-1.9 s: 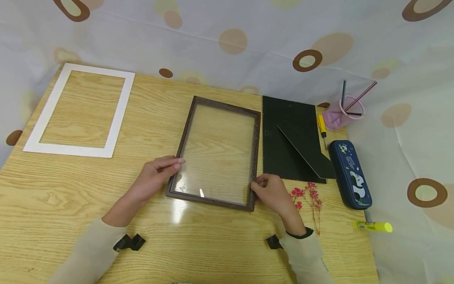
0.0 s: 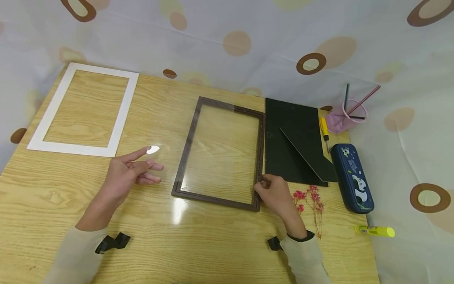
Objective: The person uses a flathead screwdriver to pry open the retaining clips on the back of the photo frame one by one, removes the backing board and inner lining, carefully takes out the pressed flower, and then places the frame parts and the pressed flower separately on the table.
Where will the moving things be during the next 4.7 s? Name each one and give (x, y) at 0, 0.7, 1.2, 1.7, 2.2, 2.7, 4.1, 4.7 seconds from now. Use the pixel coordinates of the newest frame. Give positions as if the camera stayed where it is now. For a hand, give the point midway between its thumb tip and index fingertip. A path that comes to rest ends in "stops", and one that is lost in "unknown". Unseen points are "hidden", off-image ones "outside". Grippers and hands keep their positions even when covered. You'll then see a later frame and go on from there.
dark brown photo frame: (223, 153) (229, 157) (231, 154) (234, 149) (234, 148) (233, 148) stops
clear glass pane: (187, 141) (162, 137) (152, 139) (148, 141) (148, 143) (148, 144) (145, 143) (144, 143)
left hand: (161, 153) (140, 149) (129, 152) (125, 154) (126, 155) stops
right hand: (262, 180) (267, 184) (270, 179) (274, 172) (274, 171) (273, 171) (269, 171) unknown

